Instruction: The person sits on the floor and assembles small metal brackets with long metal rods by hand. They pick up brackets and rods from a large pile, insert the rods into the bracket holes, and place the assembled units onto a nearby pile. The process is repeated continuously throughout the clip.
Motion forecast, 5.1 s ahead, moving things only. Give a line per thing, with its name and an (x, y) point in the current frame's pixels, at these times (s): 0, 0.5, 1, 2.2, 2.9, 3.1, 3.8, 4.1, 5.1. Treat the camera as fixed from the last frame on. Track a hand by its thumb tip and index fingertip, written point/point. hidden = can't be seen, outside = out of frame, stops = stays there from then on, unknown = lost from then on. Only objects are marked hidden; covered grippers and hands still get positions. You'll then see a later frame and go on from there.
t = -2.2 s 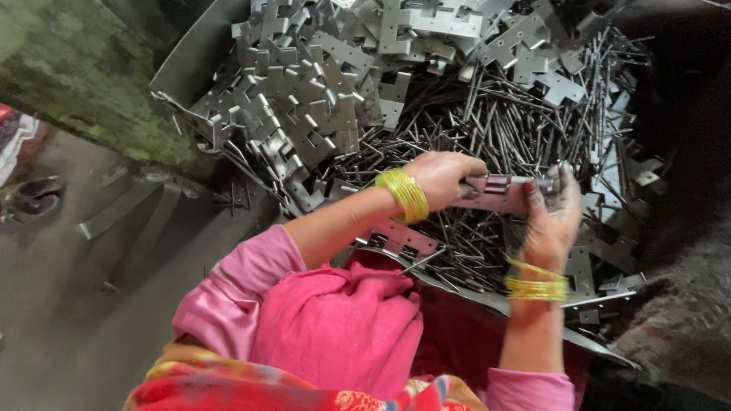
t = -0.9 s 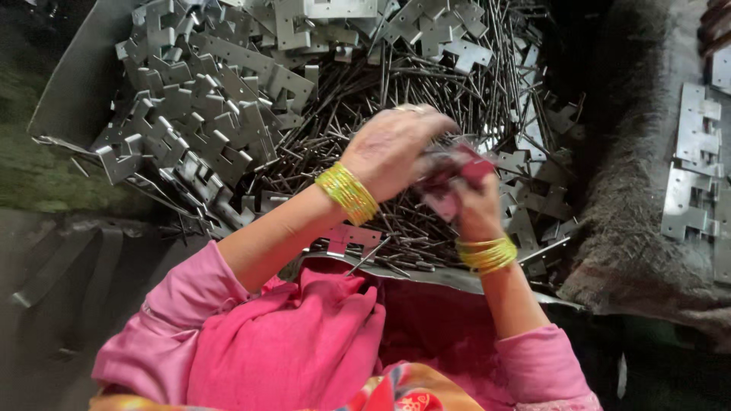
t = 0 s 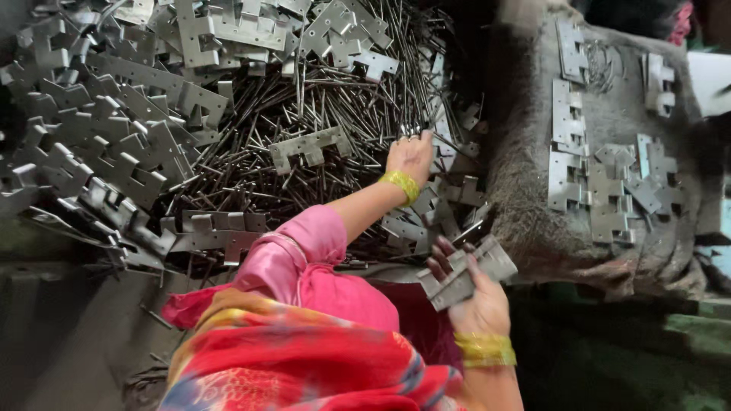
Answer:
notched steel hinge leaf: (468, 275) (430, 227) (432, 208) (578, 100) (578, 100) (578, 100) hidden hidden hidden
notched steel hinge leaf: (311, 148) (311, 148) (311, 148) (393, 189) (472, 117) (574, 165) (420, 204) (363, 196) (590, 171)
left hand: (425, 154)/(426, 147) (392, 146)/(391, 132) (418, 211)/(411, 193) (392, 170)/(391, 163) (397, 169)/(399, 168) (426, 173)/(426, 168) (411, 193)/(401, 181) (362, 193)/(358, 180) (315, 142)/(326, 131)
right hand: (475, 253)/(468, 243) (434, 206)/(429, 193) (433, 192)/(435, 180) (438, 165)/(426, 160) (464, 126)/(476, 127) (571, 150)/(581, 143) (443, 185)/(421, 177) (384, 176)/(393, 155) (595, 176)/(628, 179)

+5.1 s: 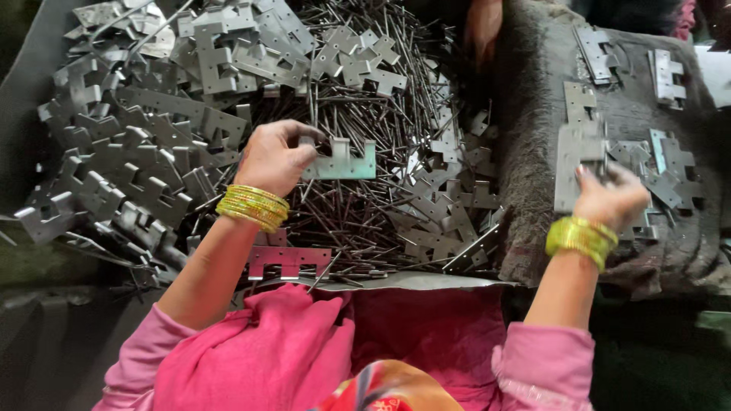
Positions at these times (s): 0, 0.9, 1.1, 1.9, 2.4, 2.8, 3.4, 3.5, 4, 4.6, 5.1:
notched steel hinge leaf: (579, 164) (554, 119) hidden hidden hidden hidden hidden hidden hidden hidden hidden
notched steel hinge leaf: (339, 162) (380, 208) (403, 219) (487, 260) (459, 257) (422, 237) (354, 199) (340, 230) (549, 124) (555, 108) (555, 108)
notched steel hinge leaf: hidden hidden hidden hidden (390, 210) (400, 192) (352, 194) (338, 227) (555, 122) (559, 107) (559, 107)
notched steel hinge leaf: (289, 261) (289, 261) (289, 261) (289, 261) (289, 261) (289, 261) (289, 261) (289, 261) (308, 237) (380, 222) (409, 187)
thin steel rod: hidden hidden (438, 124) (483, 250) (458, 247) (419, 227) (360, 184) hidden hidden hidden hidden
left hand: (310, 149)/(320, 139) (366, 216)/(361, 197) (345, 200)/(337, 186) (441, 201)/(450, 187) (378, 199)/(388, 199) (389, 187)/(386, 179) (344, 204)/(346, 195) (327, 218)/(338, 206) (311, 232)/(319, 231) (375, 223)/(362, 205) (382, 201)/(378, 195)
right hand: (584, 169)/(617, 170) (412, 180)/(399, 175) (411, 143)/(420, 143) (502, 238)/(489, 232) (465, 236)/(453, 229) (443, 213)/(424, 207) (380, 184)/(399, 156) (362, 218)/(365, 189) (543, 134)/(575, 126) (406, 195)/(392, 188) (433, 184)/(430, 183)

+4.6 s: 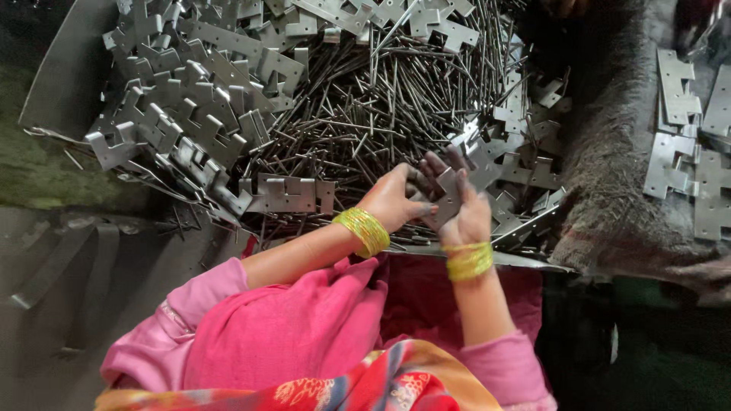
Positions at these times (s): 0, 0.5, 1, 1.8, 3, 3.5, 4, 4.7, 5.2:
notched steel hinge leaf: (449, 196) (485, 164) (676, 253) (566, 264) (412, 232) (667, 109) (707, 103) stops
notched steel hinge leaf: hidden hidden hidden (523, 208) (419, 223) (678, 107) (714, 104) stops
notched steel hinge leaf: hidden hidden hidden hidden hidden (348, 80) (480, 200) (598, 141) (508, 240)
thin steel rod: hidden (466, 176) (637, 262) (519, 258) hidden hidden hidden hidden hidden
left hand: (433, 197)/(422, 176) (445, 174)/(440, 168) (515, 164)/(513, 163) (482, 185)/(479, 181) (392, 149)/(395, 146) (345, 78)/(339, 75) (468, 189)/(474, 175) (459, 198)/(469, 191) (459, 172)/(460, 160)
right hand: (473, 173)/(458, 163) (502, 166)/(498, 164) (687, 245)/(670, 236) (539, 241)/(532, 229) (444, 230)/(446, 215) (649, 127)/(682, 128) (458, 212)/(453, 186) (564, 138)/(575, 136) (505, 221)/(499, 209)

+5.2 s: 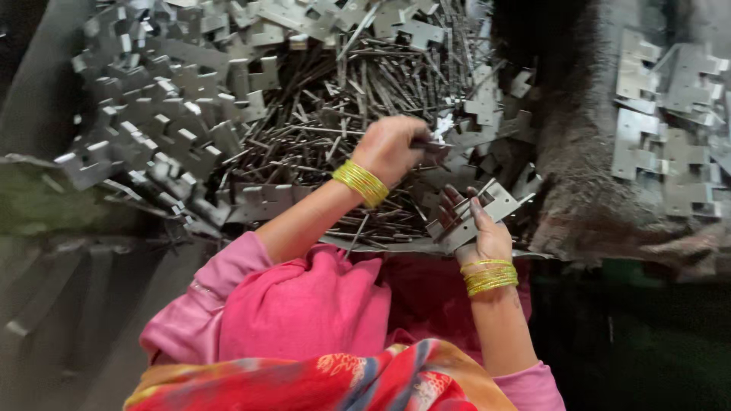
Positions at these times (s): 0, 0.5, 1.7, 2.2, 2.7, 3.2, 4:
notched steel hinge leaf: (480, 217) (346, 203) (671, 86) (674, 217) (650, 208) (649, 83) (593, 45)
notched steel hinge leaf: (432, 150) (346, 194) (687, 81) (694, 212) (670, 205) (671, 75) (602, 45)
notched steel hinge leaf: hidden hidden (332, 116) (356, 173) (356, 163) (361, 164) (393, 185)
left hand: (422, 156)/(422, 145) (358, 172)/(340, 138) (311, 130)/(311, 122) (348, 213)/(342, 185) (348, 212)/(358, 182) (345, 185)/(344, 158) (365, 197)/(371, 174)
right hand: (474, 199)/(467, 189) (382, 166)/(359, 159) (674, 101)/(714, 107) (670, 234)/(689, 231) (644, 225)/(662, 220) (645, 97)/(685, 99) (418, 169)/(406, 167)

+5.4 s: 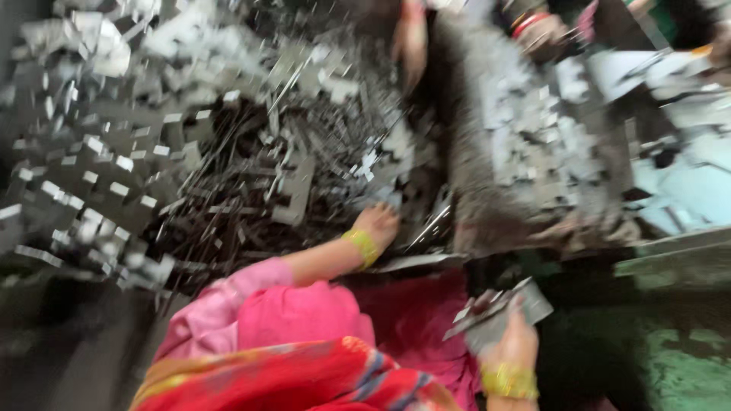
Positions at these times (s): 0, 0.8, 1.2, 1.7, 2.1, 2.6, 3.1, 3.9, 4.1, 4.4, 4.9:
notched steel hinge leaf: (500, 317) (486, 337) (486, 296) (421, 259) (389, 256) (388, 244) (528, 104) hidden hidden hidden hidden
notched steel hinge leaf: hidden (400, 256) (504, 330) (398, 276) (382, 253) (388, 239) (532, 101) hidden hidden hidden hidden
notched steel hinge leaf: (295, 188) (295, 188) (295, 188) (295, 188) (295, 188) (295, 188) (295, 188) (278, 168) (322, 149) (406, 128) (462, 161)
thin steel rod: (485, 312) (475, 351) (465, 292) (418, 268) hidden hidden hidden hidden hidden hidden hidden
left hand: (388, 228)/(393, 216) (427, 248)/(408, 226) (519, 309)/(529, 293) (394, 250)/(399, 239) (377, 230)/(379, 215) (373, 256)/(371, 246) (354, 227)/(344, 201) (345, 234)/(337, 220) (343, 233)/(334, 220) (337, 232)/(327, 220) (366, 191)/(363, 187)
right hand: (518, 298)/(504, 296) (496, 331)/(491, 313) (483, 280)/(484, 256) (413, 253)/(401, 238) (414, 231)/(382, 221) (407, 241)/(429, 211) (509, 109)/(530, 103) (289, 156)/(316, 146) (361, 121)/(363, 117) (406, 124)/(410, 126) (463, 146)/(457, 145)

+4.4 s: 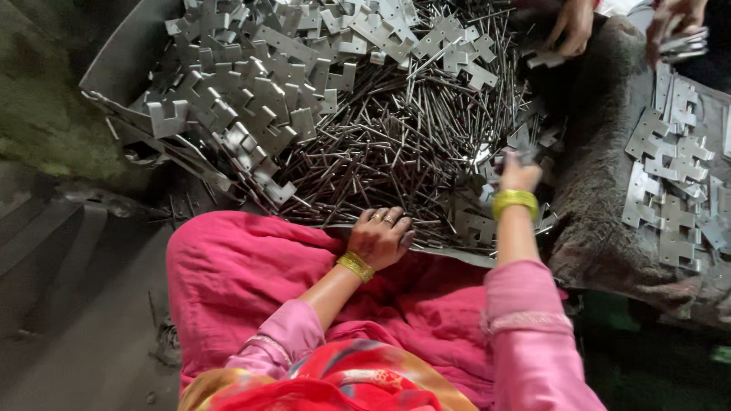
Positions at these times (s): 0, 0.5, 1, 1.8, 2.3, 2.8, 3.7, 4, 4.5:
notched steel hinge leaf: (516, 155) (572, 206) (544, 299) (449, 249) (387, 270) (482, 248) outside (725, 155) hidden
notched steel hinge leaf: hidden hidden (510, 174) (441, 232) (404, 252) (478, 245) outside (722, 161) hidden
left hand: (412, 233)/(407, 220) (453, 204)/(451, 199) (486, 185)/(483, 182) (455, 211)/(449, 175) (384, 250)/(393, 236) (280, 150)/(278, 145) (420, 230)/(425, 218) (421, 234)/(428, 220) (423, 221)/(426, 213)
right hand: (508, 152)/(510, 155) (566, 191)/(559, 188) (536, 292)/(529, 279) (465, 216)/(450, 201) (413, 260)/(414, 238) (471, 260)/(477, 247) (718, 183)/outside (708, 172)/outside (471, 219)/(469, 211)

